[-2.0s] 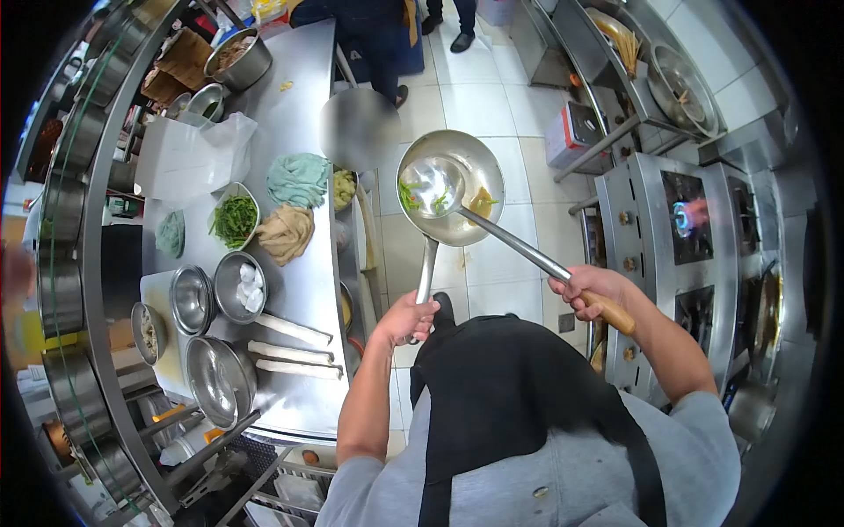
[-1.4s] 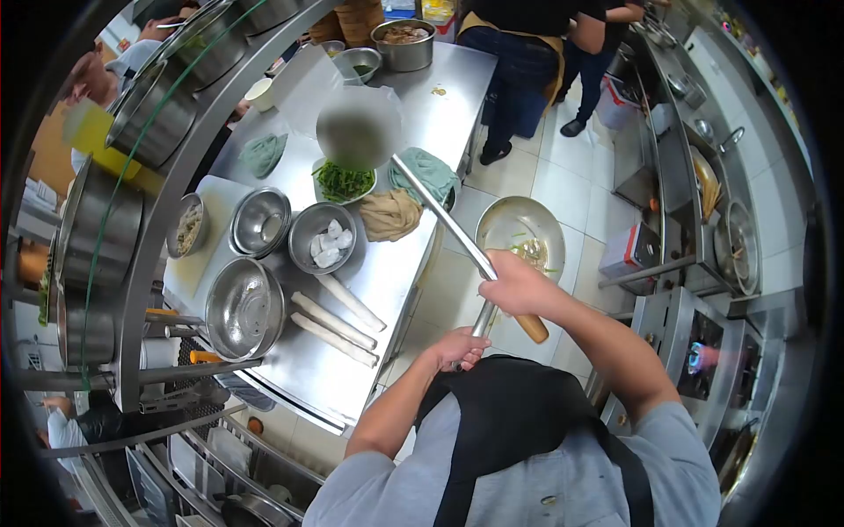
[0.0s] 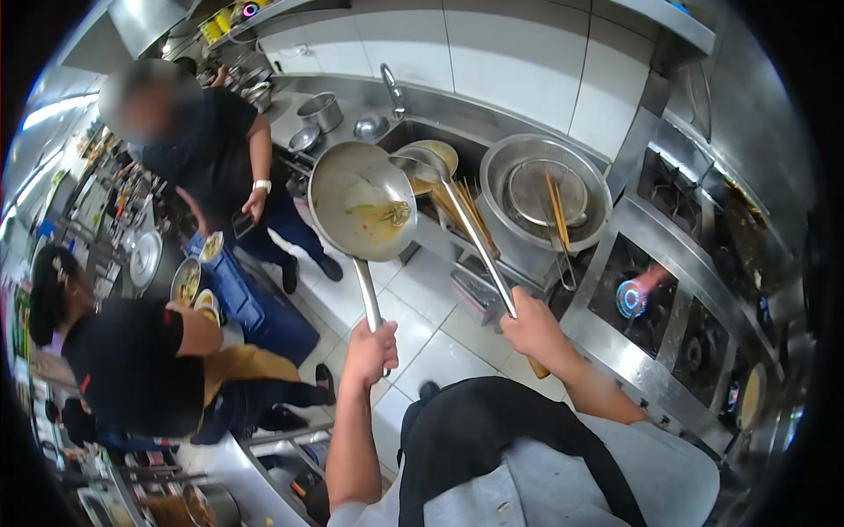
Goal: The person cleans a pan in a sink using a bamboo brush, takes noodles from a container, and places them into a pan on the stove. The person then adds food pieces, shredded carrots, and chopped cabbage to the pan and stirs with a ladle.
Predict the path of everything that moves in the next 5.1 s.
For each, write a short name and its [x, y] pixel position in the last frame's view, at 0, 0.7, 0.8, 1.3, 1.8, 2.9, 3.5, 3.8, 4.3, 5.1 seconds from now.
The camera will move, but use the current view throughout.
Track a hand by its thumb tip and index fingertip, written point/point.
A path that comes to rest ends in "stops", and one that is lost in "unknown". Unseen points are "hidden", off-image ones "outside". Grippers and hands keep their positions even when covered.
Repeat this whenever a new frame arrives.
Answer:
silver frying pan: [363, 202] [367, 137] [367, 138] [384, 144] [401, 143] [390, 132] stops
steel ladle with wooden handle: [475, 237] [424, 133] [422, 128] [428, 152] [447, 171] [395, 153] stops
bamboo brush: [467, 217] [467, 217] [467, 217] [467, 217] [467, 217] [450, 173] [416, 171] [421, 168] [435, 192] [459, 164]
left hand: [394, 325]/[387, 329] [353, 189]/[346, 193] [352, 187]/[344, 192] [357, 198]/[348, 202] [357, 184]/[350, 186] [344, 175]/[336, 177] [349, 173]/[341, 175] [350, 175]/[342, 177] [350, 175]/[342, 177] [351, 180]/[347, 183]
right hand: [509, 315]/[517, 306] [436, 156]/[438, 148] [433, 152]/[435, 145] [428, 182]/[435, 179] [428, 182]/[432, 193] [404, 159]/[420, 166] [387, 152]/[393, 156] [392, 157]/[399, 157] [409, 165]/[416, 161] [432, 148]/[440, 146]

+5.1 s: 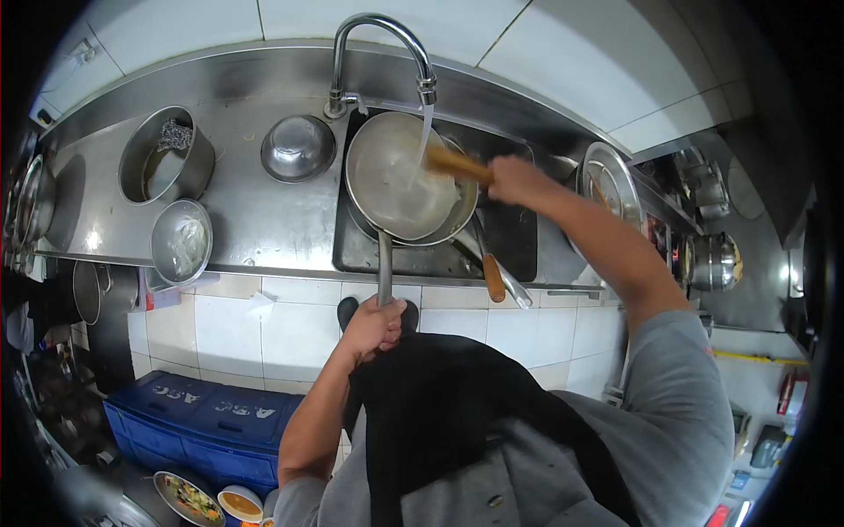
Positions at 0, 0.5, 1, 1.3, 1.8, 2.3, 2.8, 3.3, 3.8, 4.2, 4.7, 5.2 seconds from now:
silver frying pan: [402, 177] [408, 182] [416, 181] [418, 185] [408, 180] [419, 179] [416, 175] [410, 172] [416, 178] [400, 166] [465, 191] [446, 182]
bamboo brush: [467, 167] [475, 154] [403, 173] [403, 164] [452, 178] [457, 149] [426, 213] [464, 231] [453, 157] [552, 235] [546, 228] [451, 244]
left hand: [404, 303]/[396, 310] [400, 304]/[393, 310] [398, 300]/[389, 307] [404, 306]/[394, 310] [396, 310]/[385, 309] [397, 313]/[387, 312] [395, 307]/[383, 307] [401, 311]/[389, 311] [401, 317]/[388, 314] [376, 326]/[364, 328] [414, 323]/[413, 323] [422, 321]/[411, 321]
right hand: [496, 189]/[494, 175] [504, 182]/[502, 171] [410, 201]/[411, 206] [398, 190]/[398, 191] [470, 205]/[475, 204] [494, 165]/[495, 161] [475, 234]/[462, 221] [494, 254]/[495, 247] [478, 194]/[480, 184] [566, 281]/[582, 257] [579, 279]/[593, 252] [510, 265]/[497, 250]

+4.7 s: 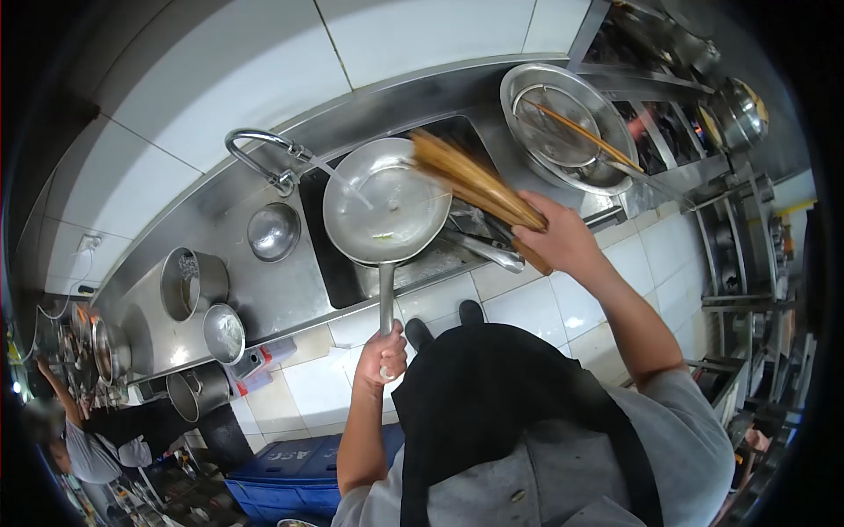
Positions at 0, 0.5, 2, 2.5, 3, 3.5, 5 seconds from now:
silver frying pan: [386, 202] [367, 204] [368, 202] [379, 220] [388, 214] [385, 219] [351, 216]
bamboo brush: [481, 188] [410, 248] [537, 187] [532, 193] stops
left hand: [394, 332]/[394, 331] [405, 327]/[396, 330] [373, 345]/[374, 342] [378, 339]/[375, 345] [379, 331]/[382, 333] [376, 329]/[372, 340] [378, 336]/[376, 337]
right hand: [524, 224]/[532, 186] [450, 245]/[438, 237] [558, 228]/[573, 209] [548, 238]/[553, 234] [569, 360]/[572, 364] [523, 380]/[526, 380] [299, 213]/[297, 193]

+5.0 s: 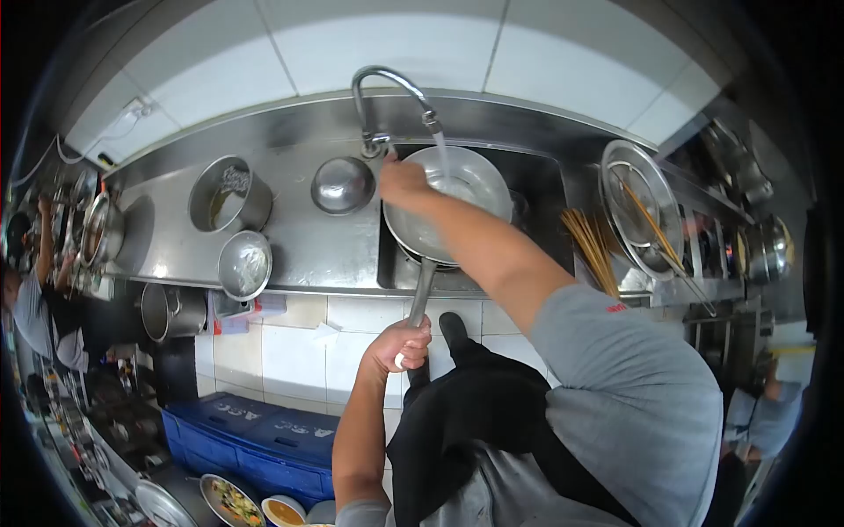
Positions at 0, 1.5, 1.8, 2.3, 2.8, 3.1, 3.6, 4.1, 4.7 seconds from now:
silver frying pan: [448, 204] [476, 225] [475, 225] [472, 218] [462, 219] stops
left hand: [427, 328]/[423, 329] [413, 322]/[417, 324] [411, 314]/[411, 328] [415, 315]/[404, 331] [423, 323]/[416, 332] [432, 328]/[434, 335] [431, 326]/[430, 335] [436, 332]/[435, 339] [434, 333]/[434, 336]
right hand: [388, 178]/[391, 159] [529, 388]/[528, 395] [541, 407]/[539, 405] [519, 432]/[516, 430] [537, 362]/[538, 361] [523, 396]/[524, 399] [534, 390]/[534, 394] [538, 390]/[539, 394] [534, 389]/[533, 389]

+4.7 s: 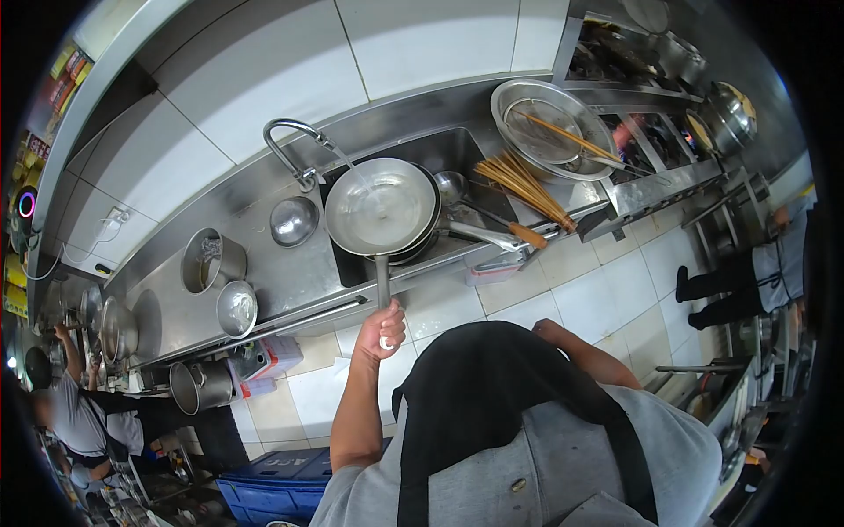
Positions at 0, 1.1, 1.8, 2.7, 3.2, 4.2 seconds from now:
left hand: [392, 305]/[391, 308] [390, 306]/[388, 309] [390, 305]/[388, 308] [388, 304]/[381, 318] [391, 306]/[389, 312] [410, 302]/[410, 304]
right hand: [533, 338]/[533, 338] [526, 333]/[529, 335] [523, 337]/[525, 340] [537, 336]/[540, 339] [355, 242]/[363, 249] [480, 335]/[475, 332]

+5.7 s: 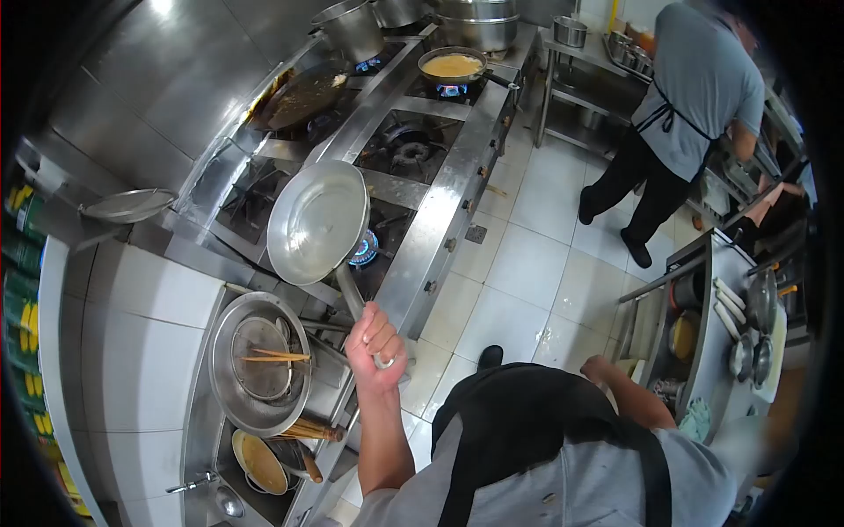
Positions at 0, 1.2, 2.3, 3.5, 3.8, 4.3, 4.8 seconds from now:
silver frying pan: [316, 223] [343, 217] stops
translucent plastic container: [630, 372] [627, 382] [586, 391] [611, 381] [611, 381] hidden hidden
block of dried noodles: hidden hidden [588, 384] [615, 367] [619, 290] [502, 56] [485, 49]
left hand: [365, 311]/[366, 322] [576, 379]/[569, 383] [587, 372]/[580, 370] [608, 360]/[607, 359] [600, 290]/[599, 288] [495, 79]/[490, 77] [487, 60]/[488, 65]
right hand: [584, 374]/[583, 373] [623, 392]/[620, 397] [602, 405]/[595, 412] [613, 388]/[605, 381] [629, 332]/[623, 328] [625, 264]/[622, 265] [610, 169]/[609, 172]

